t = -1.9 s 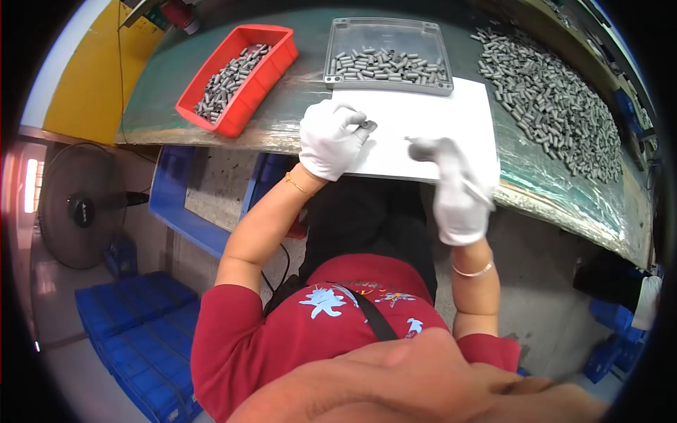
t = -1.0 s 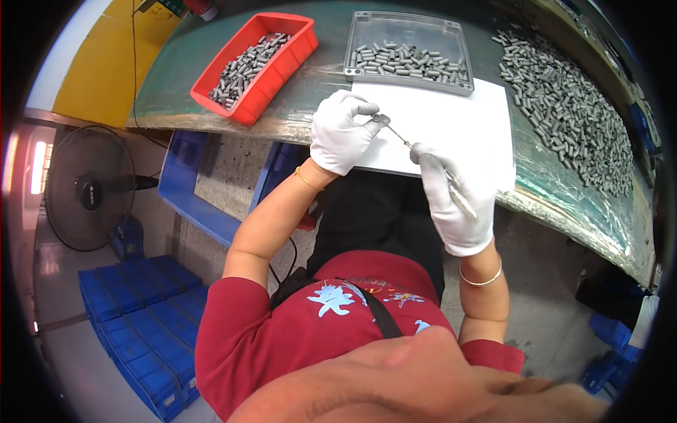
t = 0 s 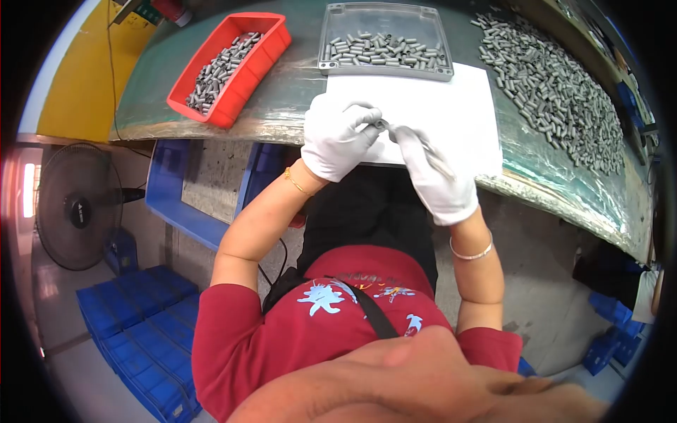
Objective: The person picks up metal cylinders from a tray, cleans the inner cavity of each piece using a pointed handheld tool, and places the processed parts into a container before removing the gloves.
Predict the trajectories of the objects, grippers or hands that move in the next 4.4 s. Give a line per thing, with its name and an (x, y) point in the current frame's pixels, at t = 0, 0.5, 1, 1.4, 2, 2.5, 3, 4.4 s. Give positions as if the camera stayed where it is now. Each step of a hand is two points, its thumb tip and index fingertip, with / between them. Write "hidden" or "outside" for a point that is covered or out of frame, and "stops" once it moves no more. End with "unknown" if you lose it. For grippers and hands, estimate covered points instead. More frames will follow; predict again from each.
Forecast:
thin pointed metal tool: (410, 137) (441, 152) (429, 158) (425, 152) (412, 137) (443, 165) (426, 156) (410, 150)
small gray metal cylinder: (379, 124) (359, 111) (360, 111) (364, 116) (391, 125) (364, 112) (369, 116) (374, 122)
left hand: (373, 126)/(376, 118) (362, 116)/(358, 105) (363, 115)/(358, 103) (368, 119)/(366, 109) (380, 127)/(385, 122) (368, 115)/(362, 107) (371, 120)/(367, 111) (367, 123)/(371, 116)
right hand: (403, 149)/(394, 130) (445, 146)/(427, 141) (431, 147)/(418, 149) (419, 138)/(410, 139) (406, 134)/(404, 126) (449, 143)/(437, 147) (414, 144)/(414, 143) (397, 133)/(395, 127)

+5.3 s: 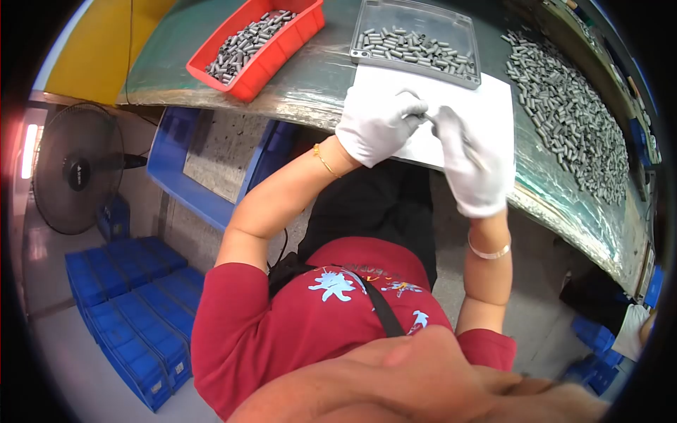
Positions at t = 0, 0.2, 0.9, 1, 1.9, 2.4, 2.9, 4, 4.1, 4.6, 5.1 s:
thin pointed metal tool: (450, 132) (481, 170) (451, 166) (449, 164) (439, 165) (437, 170) (432, 234) (507, 132) (504, 119) (502, 126) (497, 128)
small gray metal cylinder: (422, 114) (393, 98) (385, 99) (387, 100) (385, 100) (386, 105) (397, 169) hidden hidden hidden hidden
left hand: (418, 117)/(421, 112) (396, 102)/(392, 97) (389, 104)/(385, 93) (391, 104)/(388, 93) (386, 104)/(387, 91) (389, 111)/(392, 100) (394, 172)/(398, 171) (255, 33)/(256, 27) (273, 25)/(275, 15) (406, 35)/(406, 30) (411, 45)/(414, 44)
right hand: (435, 121)/(433, 112) (484, 139)/(466, 147) (444, 159)/(444, 157) (439, 157)/(443, 153) (427, 166)/(430, 151) (426, 174)/(426, 159) (424, 223)/(420, 212) (530, 142)/(511, 130) (525, 126)/(507, 115) (491, 137)/(497, 122) (488, 139)/(492, 123)

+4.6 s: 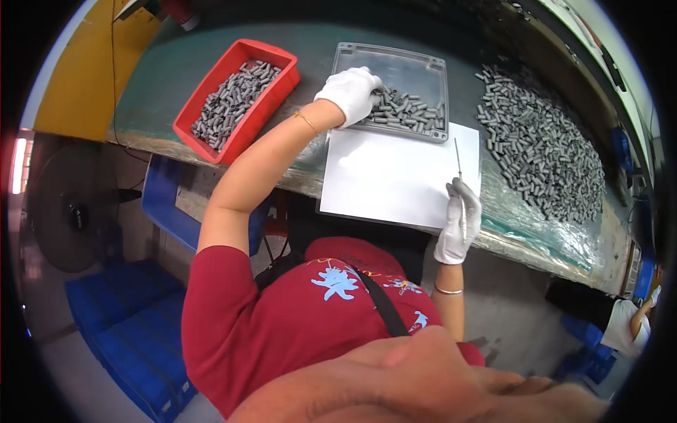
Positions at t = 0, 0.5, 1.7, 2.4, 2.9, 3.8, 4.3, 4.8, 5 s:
thin pointed metal tool: (461, 188) (457, 189) (419, 190) (434, 197) (414, 211) (401, 202) (425, 210) (411, 209) (407, 201)
small gray metal cylinder: hidden hidden (389, 184) (366, 163) (369, 160) (373, 168) (369, 163) stops
left hand: (376, 98)/(378, 89) (382, 107)/(384, 104) (382, 188)/(386, 176) (373, 172)/(377, 157) (376, 167)/(376, 152) (373, 171)/(378, 163) (372, 166)/(372, 161) (373, 168)/(374, 155) (372, 168)/(374, 155)
right hand: (450, 200)/(457, 184) (448, 200)/(453, 184) (394, 191)/(404, 179) (461, 228)/(426, 178) (405, 201)/(407, 200) (389, 190)/(394, 192) (409, 187)/(409, 192) (400, 203)/(403, 198) (395, 197)/(398, 192)

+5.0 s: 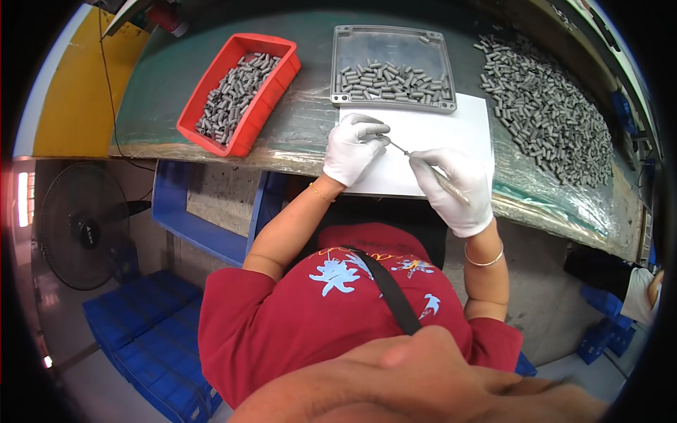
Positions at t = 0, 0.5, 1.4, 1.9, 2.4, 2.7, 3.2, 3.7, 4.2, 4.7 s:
thin pointed metal tool: (427, 167) (415, 157) (437, 160) (419, 153) (389, 133) (389, 139) (436, 150) (420, 147) (376, 137) (386, 156)
right hand: (415, 163)/(417, 159) (402, 156)/(404, 153) (435, 145)/(428, 148) (405, 144)/(404, 133) (384, 138)/(380, 128) (384, 140)/(374, 123) (428, 134)/(422, 145) (402, 136)/(401, 134) (364, 137)/(366, 129) (368, 149)/(374, 148)

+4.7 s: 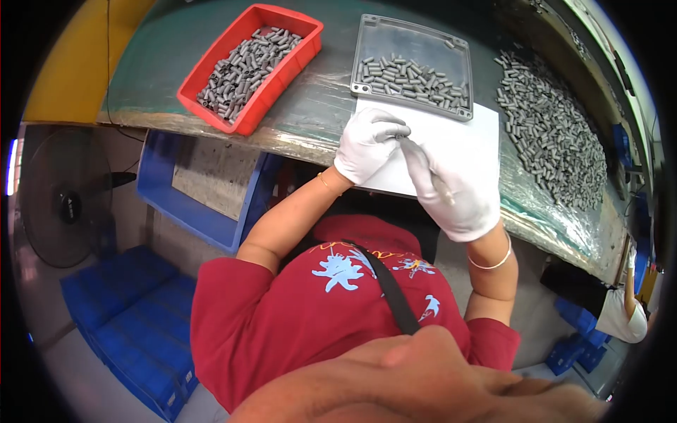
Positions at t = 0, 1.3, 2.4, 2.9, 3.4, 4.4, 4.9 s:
thin pointed metal tool: (419, 159) (427, 188) (401, 165) (468, 190) (434, 189) (441, 181) (444, 178)
right hand: (402, 149)/(407, 148) (408, 186)/(422, 176) (403, 171)/(405, 162) (461, 191)/(461, 179) (424, 202)/(431, 182) (430, 181)/(435, 173) (436, 179)/(440, 173)

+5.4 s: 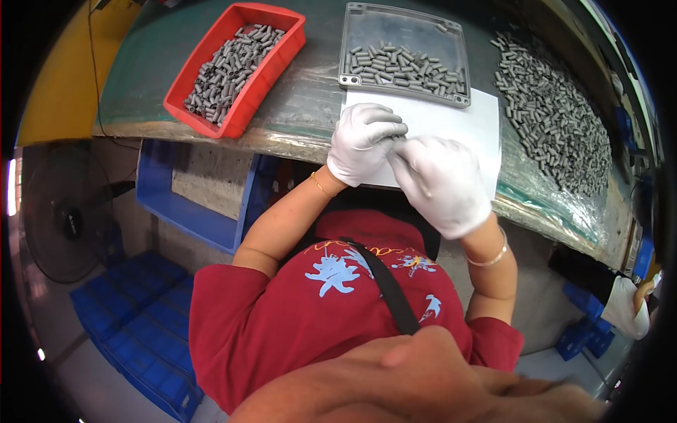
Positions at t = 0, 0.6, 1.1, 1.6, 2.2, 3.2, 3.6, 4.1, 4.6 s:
thin pointed metal tool: (404, 159) (410, 168) (494, 173) (494, 161) (485, 151) (476, 158) (466, 165) (456, 172) (459, 197)
small gray metal cylinder: hidden hidden hidden hidden hidden hidden (411, 82) (414, 98) (404, 108)
left hand: (395, 139)/(402, 130) (397, 136)/(401, 129) (395, 132)/(397, 122) (394, 131)/(396, 121) (272, 48)/(266, 21) (404, 65)/(408, 55) (410, 85)/(417, 73) (410, 107)/(416, 89) (410, 115)/(417, 102)
right hand: (401, 160)/(406, 157) (400, 168)/(413, 167) (514, 209)/(499, 167) (477, 160)/(490, 153) (469, 159)/(479, 145) (466, 159)/(471, 146) (455, 178)/(457, 160) (442, 181)/(446, 164) (447, 203)/(450, 188)

